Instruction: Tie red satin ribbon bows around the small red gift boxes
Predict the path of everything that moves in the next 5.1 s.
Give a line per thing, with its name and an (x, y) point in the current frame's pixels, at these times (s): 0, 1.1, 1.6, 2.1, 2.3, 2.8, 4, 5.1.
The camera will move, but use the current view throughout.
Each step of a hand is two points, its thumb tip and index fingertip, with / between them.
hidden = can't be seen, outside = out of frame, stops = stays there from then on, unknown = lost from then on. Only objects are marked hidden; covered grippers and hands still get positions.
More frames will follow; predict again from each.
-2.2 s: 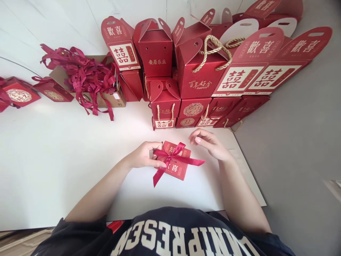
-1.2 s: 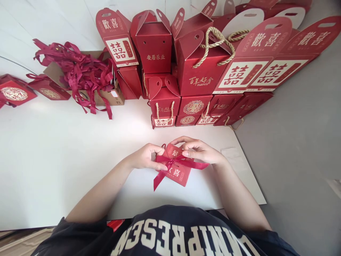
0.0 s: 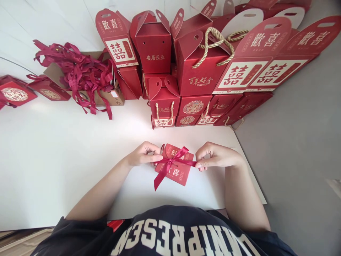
small red gift box with tied ribbon bow: (175, 164) (140, 169) (113, 175) outside outside outside stops
red gift box with gold rope handles: (201, 63) (201, 63) (201, 63) (201, 63) (201, 63) (201, 63) (143, 119) (166, 147)
left hand: (163, 158)/(152, 163) (118, 136)/(120, 134) (129, 178)/(111, 152) unknown
right hand: (197, 167)/(201, 172) (182, 179)/(171, 167) (175, 172)/(170, 170) (175, 169)/(171, 167) (176, 169)/(171, 167) (174, 171)/(168, 166) (167, 144)/(179, 84) (197, 129)/(196, 128)

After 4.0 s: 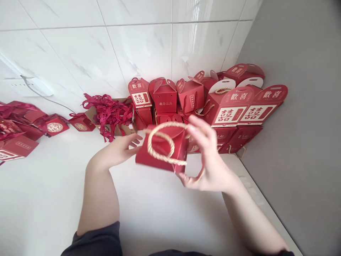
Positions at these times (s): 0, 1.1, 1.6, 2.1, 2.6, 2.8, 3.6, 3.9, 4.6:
red gift box with gold rope handles: (163, 148) (177, 173) stops
red satin ribbon: hidden hidden hidden hidden (153, 170) (169, 173) (180, 163) (180, 163) (173, 157)
left hand: (144, 148)/(144, 143) (137, 158)/(142, 162) (136, 135)/(132, 124) (135, 123)/(125, 108) (149, 152)/(157, 145) (167, 159)/(174, 156) (179, 171)/(182, 172) (176, 175)/(179, 178) (174, 154)/(175, 161)
right hand: (180, 169)/(188, 128) (205, 156)/(204, 155) (196, 160)/(194, 158) (195, 159)/(193, 159) (194, 155)/(190, 153) (188, 149)/(180, 146) (190, 144)/(184, 140) (189, 149)/(181, 139) (184, 165)/(176, 148)

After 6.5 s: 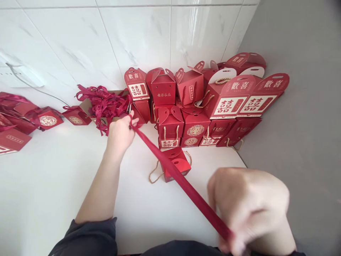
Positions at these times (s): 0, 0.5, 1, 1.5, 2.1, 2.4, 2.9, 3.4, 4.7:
red gift box with gold rope handles: (175, 165) (175, 165) (175, 162) (168, 167) (167, 167) (166, 167) (165, 167) stops
red satin ribbon: (178, 178) (192, 181) (208, 184) (223, 188) (210, 185) (207, 183) (207, 186) (186, 171) (183, 172)
left hand: (137, 125)/(138, 119) (134, 134)/(134, 134) (177, 166)/(171, 167) (170, 163)/(175, 161) (164, 166)/(163, 167) (167, 165)/(165, 166) (170, 163)/(165, 167) (166, 150)/(163, 147) (159, 147)/(158, 155)

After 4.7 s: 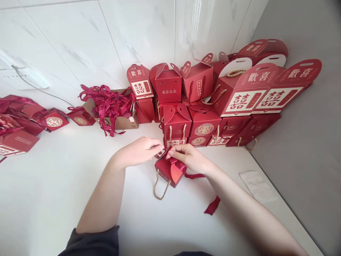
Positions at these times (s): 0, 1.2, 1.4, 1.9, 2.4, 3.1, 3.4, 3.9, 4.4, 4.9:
red satin ribbon: (192, 176) (191, 167) (195, 168) (204, 176) (269, 195) (205, 155) (204, 149) (199, 154) (190, 184) (188, 186)
left hand: (165, 148)/(163, 156) (131, 137)/(130, 137) (160, 148)/(159, 139) (164, 169)/(165, 149) (162, 150)/(168, 145) (190, 154)/(198, 153) (176, 149)/(183, 151) (175, 160)/(199, 146) (169, 159)/(169, 168) (172, 162)/(169, 169)
right hand: (168, 152)/(167, 159) (176, 152)/(174, 152) (187, 155)/(191, 160) (184, 169)/(184, 162) (231, 180)/(211, 166) (211, 166)/(202, 152) (231, 150)/(229, 149) (195, 154)/(190, 150) (180, 175)/(194, 186) (177, 170)/(186, 181)

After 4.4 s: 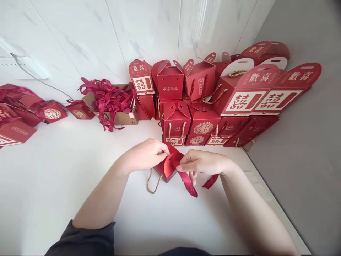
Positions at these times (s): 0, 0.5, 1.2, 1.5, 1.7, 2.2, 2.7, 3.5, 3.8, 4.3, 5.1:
red gift box with gold rope handles: (167, 164) (168, 164) (156, 159) (159, 159) (164, 161) (167, 159) (166, 161) (166, 161) (165, 161) (164, 163) (164, 163)
red satin ribbon: (186, 180) (185, 182) (176, 170) (179, 174) (176, 169) (179, 168) (178, 166) (178, 166) (178, 166) (178, 164) (177, 168)
left hand: (166, 155)/(166, 163) (170, 158)/(167, 164) (157, 147)/(156, 151) (156, 147)/(153, 152) (156, 142)/(155, 145) unknown
right hand: (177, 171)/(190, 182) (174, 166)/(182, 177) (173, 151)/(172, 155) (168, 156)/(173, 161) (171, 154)/(169, 158) (171, 143)/(167, 153) (166, 148)/(164, 158) (175, 149)/(175, 150) (183, 158)/(188, 162) (183, 165)/(185, 165) (201, 178)/(197, 184)

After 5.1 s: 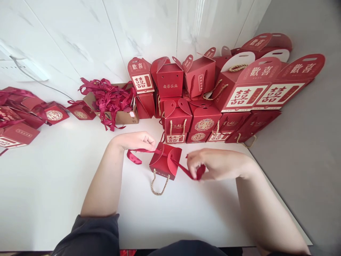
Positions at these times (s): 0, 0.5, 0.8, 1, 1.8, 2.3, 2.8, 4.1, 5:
red gift box with gold rope handles: (166, 161) (164, 161) (164, 161) (166, 162) (167, 162) (170, 163) (170, 163) (171, 174) (171, 174)
red satin ribbon: (178, 164) (180, 172) (180, 158) (181, 159) (176, 164) (180, 155) (184, 153) (189, 113) (178, 122)
left hand: (157, 151)/(146, 152) (158, 155)/(153, 157) (156, 156)/(150, 158) (155, 157)/(150, 160) (159, 159)/(152, 160) (162, 159)/(155, 162) (164, 157)/(156, 161) (181, 115)/(180, 101) (189, 103)/(182, 102)
right hand: (203, 173)/(199, 180) (178, 162)/(182, 163) (183, 157)/(179, 155) (199, 184)/(196, 180) (174, 158)/(177, 159) (193, 155)/(188, 156) (196, 161)/(196, 156) (201, 106)/(215, 78) (186, 118)/(194, 98)

